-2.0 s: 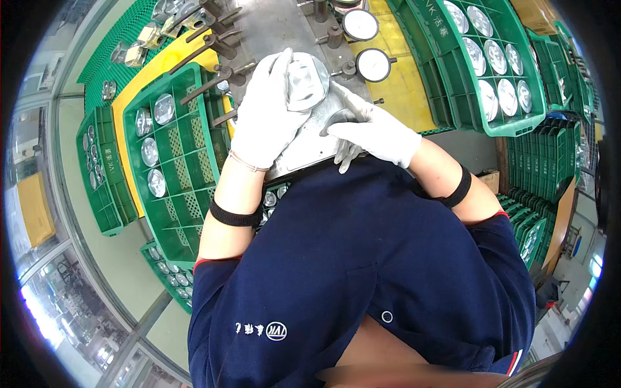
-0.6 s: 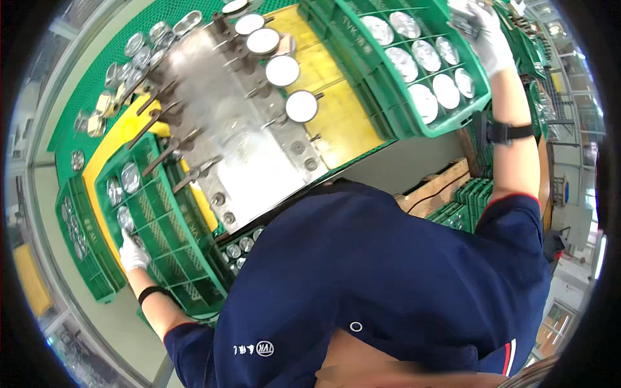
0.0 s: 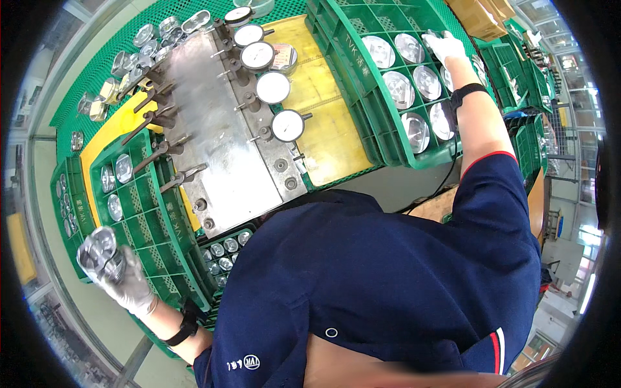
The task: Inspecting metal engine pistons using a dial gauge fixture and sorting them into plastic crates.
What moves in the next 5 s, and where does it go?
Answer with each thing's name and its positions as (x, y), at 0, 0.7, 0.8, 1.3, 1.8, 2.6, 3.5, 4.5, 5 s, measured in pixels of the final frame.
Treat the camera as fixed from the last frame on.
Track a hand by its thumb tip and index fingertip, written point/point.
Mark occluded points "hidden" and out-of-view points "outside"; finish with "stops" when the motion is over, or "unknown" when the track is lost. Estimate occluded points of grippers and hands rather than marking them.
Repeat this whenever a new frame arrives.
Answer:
silver metal piston: (100, 254) (225, 172) (226, 171) (220, 155) (233, 177) (475, 85) (354, 22) stops
silver metal piston: (123, 168) (123, 168) (123, 168) (123, 168) (123, 168) (125, 163) (174, 229) (230, 148) (232, 150)
left hand: (101, 272)/(94, 243) (235, 186)/(211, 141) (233, 183)/(212, 137) (233, 166)/(208, 123) (239, 188)/(211, 137) (128, 169)/(112, 156) (193, 238)/(154, 192) (233, 169)/(214, 122) (236, 170)/(211, 124)
right hand: (425, 39)/(437, 32) (299, 174)/(286, 142) (273, 192)/(265, 158) (254, 191)/(257, 150) (258, 191)/(254, 160) (505, 80)/(480, 58) outside (256, 195)/(256, 149) (256, 193)/(258, 148)

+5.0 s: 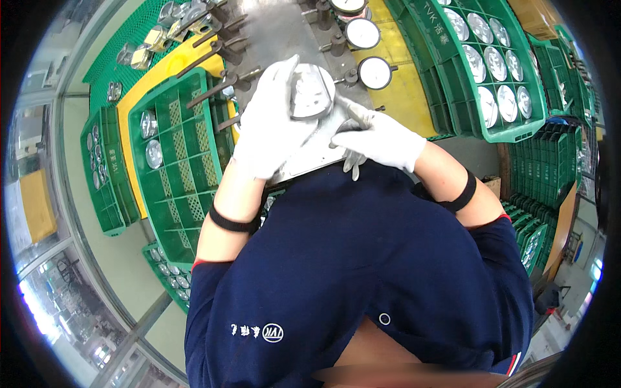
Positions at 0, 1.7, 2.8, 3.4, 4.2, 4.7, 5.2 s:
silver metal piston: (310, 91) outside stops
silver metal piston: (153, 153) (153, 156) (290, 138) (307, 96) (306, 88) (358, 141) (530, 163)
left hand: (314, 112)/(294, 58) (157, 162)/(142, 146) (277, 159)/(285, 110) (309, 120)/(299, 73) (304, 108)/(294, 62) (260, 109)/(235, 60) (156, 135)/(141, 122)
right hand: (335, 139)/(334, 96) (556, 66)/(538, 39) (376, 101)/(358, 90) (333, 147)/(332, 104) (331, 142)/(332, 95) (391, 106)/(333, 111) (556, 172)/(537, 140)

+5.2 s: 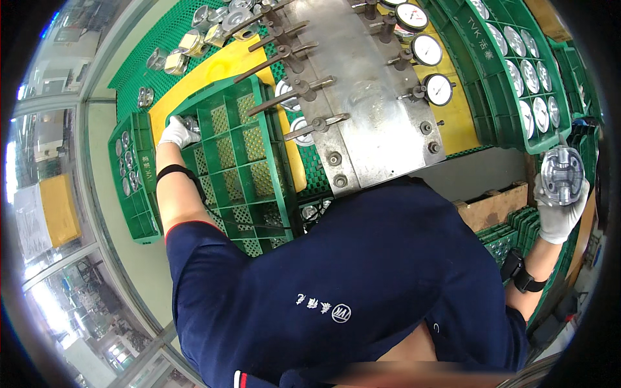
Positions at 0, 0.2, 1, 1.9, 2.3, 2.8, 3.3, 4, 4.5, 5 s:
silver metal piston: (562, 176) (579, 164) hidden outside stops
silver metal piston: (188, 128) (187, 125) (135, 196) (337, 170) (390, 124) (382, 105) (380, 102) (449, 149) outside outside
green plastic divided crate: (228, 170) (228, 170) (228, 170) (228, 170) (228, 170) (228, 170) (228, 170) (228, 170) (228, 170) (227, 189)
left hand: (197, 136)/(181, 122) (197, 134)/(176, 116) (125, 204)/(130, 182) (345, 184)/(317, 133) (385, 148)/(386, 95) (379, 126)/(368, 75) (378, 124)/(363, 73) (437, 169)/(431, 99) (283, 212)/(255, 202) (252, 276)/(248, 280)
right hand: (583, 184)/(568, 155) (597, 173)/(584, 143) unknown

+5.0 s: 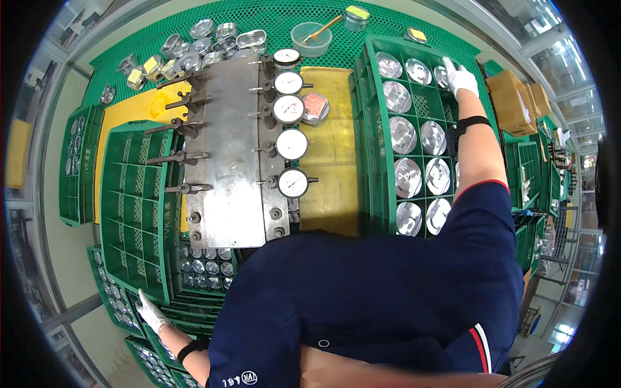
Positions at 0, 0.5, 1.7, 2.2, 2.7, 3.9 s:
silver metal piston: hidden hidden hidden (225, 337) (231, 322) (236, 353)
silver metal piston: hidden hidden hidden (206, 336) (210, 320) (243, 338)
green plastic divided crate: (138, 209) (122, 219) hidden hidden hidden hidden
green plastic divided crate: hidden (187, 349) (187, 349) (187, 349) (200, 345) (217, 321)
left hand: (139, 291)/(138, 294) (95, 283)/(96, 273) (148, 316)/(149, 311) (255, 373)/(244, 373) (254, 371)/(246, 368) (212, 359)/(221, 356)
right hand: (443, 59)/(457, 65) (495, 97)/(489, 94) (277, 262)/(274, 248) (240, 301)/(244, 299) (249, 335)/(246, 336) (255, 252)/(259, 258)

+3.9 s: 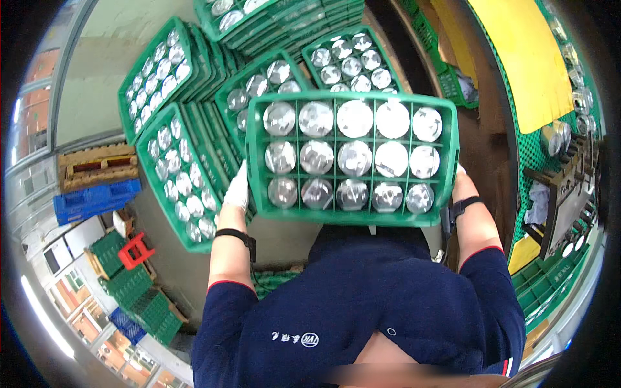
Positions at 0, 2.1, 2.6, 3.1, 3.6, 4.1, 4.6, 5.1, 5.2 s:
silver metal piston: (282, 192) (540, 69) (539, 66) hidden (574, 214) (559, 203) (562, 196) (559, 241) (558, 248)
green plastic divided crate: (353, 158) (541, 25) (547, 21) stops
left hand: (246, 163)/(252, 168) outside (543, 74)/(551, 45) unknown

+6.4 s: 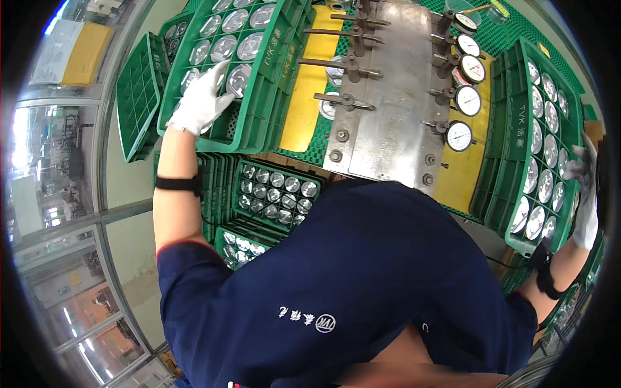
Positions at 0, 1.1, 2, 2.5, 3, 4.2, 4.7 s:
silver metal piston: (536, 101) (536, 101) (536, 101) (536, 101) (536, 101) (536, 101) (524, 85)
silver metal piston: (551, 116) (551, 116) (551, 116) (551, 116) (551, 116) (551, 116) (545, 105)
silver metal piston: (240, 80) (391, 143) (400, 112) (403, 110) (572, 149) (568, 135) (564, 126)
left hand: (232, 94)/(227, 59) (383, 161)/(409, 123) (392, 129)/(408, 86) (399, 127)/(409, 84) (370, 157)/(383, 113) (408, 205)/(425, 178) (361, 227)/(368, 203)
right hand: (593, 163)/(585, 140) (431, 164)/(424, 146) (398, 168)/(413, 132) (400, 166)/(416, 131) (581, 154)/(576, 127) (557, 264)/(562, 261) (507, 207)/(501, 198)

